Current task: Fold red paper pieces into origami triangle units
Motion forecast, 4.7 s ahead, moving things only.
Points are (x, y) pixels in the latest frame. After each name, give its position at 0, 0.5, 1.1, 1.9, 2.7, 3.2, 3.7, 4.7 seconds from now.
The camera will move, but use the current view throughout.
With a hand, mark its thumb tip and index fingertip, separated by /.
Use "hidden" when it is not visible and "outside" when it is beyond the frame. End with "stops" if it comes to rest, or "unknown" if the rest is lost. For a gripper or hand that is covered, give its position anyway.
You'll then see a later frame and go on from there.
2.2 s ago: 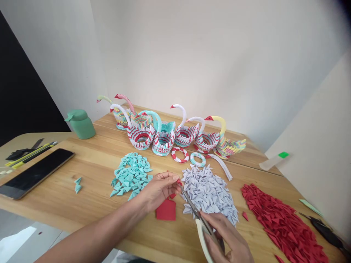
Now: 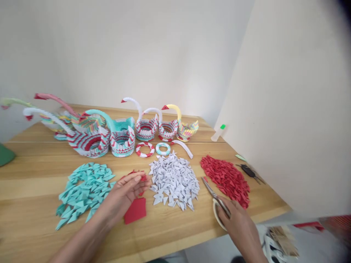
small folded red paper piece: (143, 178) (143, 181) (145, 180) (149, 187) (148, 189) hidden hidden hidden
red paper sheet: (135, 210) (135, 210) (135, 210) (135, 210) (135, 210) (135, 210) (135, 210) (139, 199)
left hand: (142, 178)/(145, 174) (141, 179)/(146, 176) (146, 179)/(151, 177) (148, 187)/(148, 192) (148, 189)/(147, 195) (130, 170)/(130, 176) (127, 177)/(129, 179) (142, 184)/(147, 180)
right hand: (222, 206)/(219, 198) (155, 187)/(146, 181) (151, 181)/(146, 181) (153, 189)/(149, 190) (155, 191)/(148, 191) (160, 215)/(148, 220) (157, 254)/outside (146, 195)/(143, 199)

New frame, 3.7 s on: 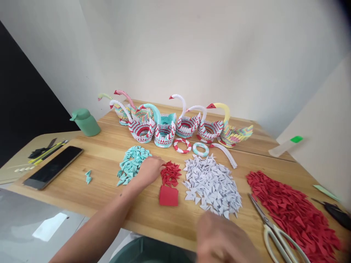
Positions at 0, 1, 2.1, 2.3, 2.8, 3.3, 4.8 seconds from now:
red paper sheet: (168, 196) (175, 188) (180, 171) (181, 171) (183, 170) (182, 172) (182, 169)
left hand: (164, 166)/(165, 168) (181, 176)/(186, 175) (179, 165)/(177, 174) (184, 176)/(185, 171) (183, 173)/(183, 173) (184, 174)/(183, 175) (181, 168)/(178, 169)
right hand: (193, 246)/(192, 255) (182, 187)/(178, 190) (188, 172)/(185, 173) (190, 173)/(187, 173) (191, 172)/(192, 171) (192, 171)/(190, 171) (187, 173)/(186, 183)

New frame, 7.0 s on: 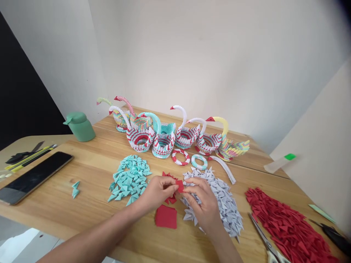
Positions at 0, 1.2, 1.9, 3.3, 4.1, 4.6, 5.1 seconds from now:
red paper sheet: (179, 186) (183, 191) (182, 195) (181, 194) (183, 182) (180, 183) (178, 182)
left hand: (180, 187)/(178, 194) (182, 192)/(184, 198) (184, 199)/(183, 199) (184, 196)/(180, 202) (181, 186)/(181, 183) (182, 184)/(182, 185) (181, 184)/(177, 194)
right hand: (187, 191)/(184, 192) (186, 188)/(185, 190) (188, 190)/(187, 195) (186, 191)/(186, 197) (191, 189)/(184, 181) (191, 193)/(181, 191) (188, 189)/(181, 188)

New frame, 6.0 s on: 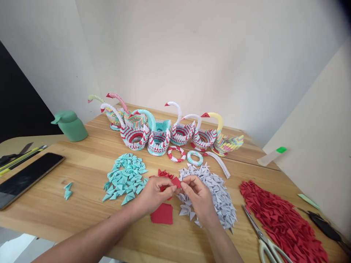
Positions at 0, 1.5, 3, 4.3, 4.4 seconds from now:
red paper sheet: (177, 183) (171, 186) (171, 188) (179, 180) (179, 179)
left hand: (177, 186)/(174, 198) (174, 181)/(171, 188) (176, 179)/(172, 185) (178, 182)/(173, 188) (178, 182)/(173, 188)
right hand: (182, 182)/(183, 185) (184, 189)/(174, 188) (180, 189)/(172, 186) (187, 182)/(183, 185) (181, 184)/(182, 187)

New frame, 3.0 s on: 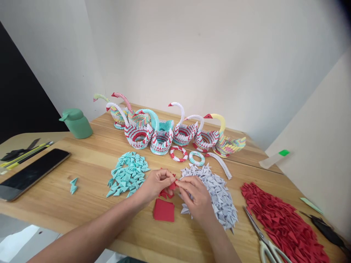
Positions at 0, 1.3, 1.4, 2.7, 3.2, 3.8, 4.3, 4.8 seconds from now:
red paper sheet: (173, 186) (182, 179) (181, 178) (182, 188) (183, 183) (183, 179) (180, 177) (182, 188)
left hand: (179, 178)/(175, 183) (181, 180)/(175, 186) (181, 180)/(175, 186) (179, 190)/(176, 195) (182, 187)/(179, 193) (182, 182)/(177, 188) (182, 181)/(177, 186) (183, 186)/(178, 190)
right hand: (183, 187)/(174, 184) (189, 180)/(185, 184) (184, 183)/(184, 186) (184, 181)/(185, 189) (183, 182)/(182, 182) (198, 176)/(187, 178) (184, 181)/(184, 185) (185, 181)/(183, 183)

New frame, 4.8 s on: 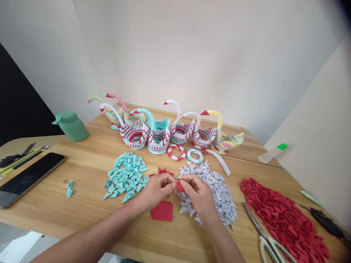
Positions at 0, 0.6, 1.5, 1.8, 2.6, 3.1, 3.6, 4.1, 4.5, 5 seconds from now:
red paper sheet: (179, 186) (177, 184) (176, 185) (177, 188) (176, 180) (174, 184) (175, 182) (175, 183) (174, 184) (172, 181)
left hand: (179, 185)/(175, 189) (179, 183)/(175, 183) (178, 183)/(176, 185) (177, 184)/(177, 188) (171, 170)/(176, 181) (178, 179)/(173, 186) (176, 177)/(172, 183) (177, 178)/(173, 185) (177, 179)/(172, 185) (172, 175)/(170, 183)
right hand: (181, 180)/(180, 182) (180, 180)/(179, 180) (180, 182)/(178, 183) (179, 182)/(180, 188) (183, 183)/(180, 183) (180, 180)/(179, 189) (182, 179)/(178, 186) (181, 180)/(178, 187) (179, 181)/(177, 187) (184, 182)/(182, 180)

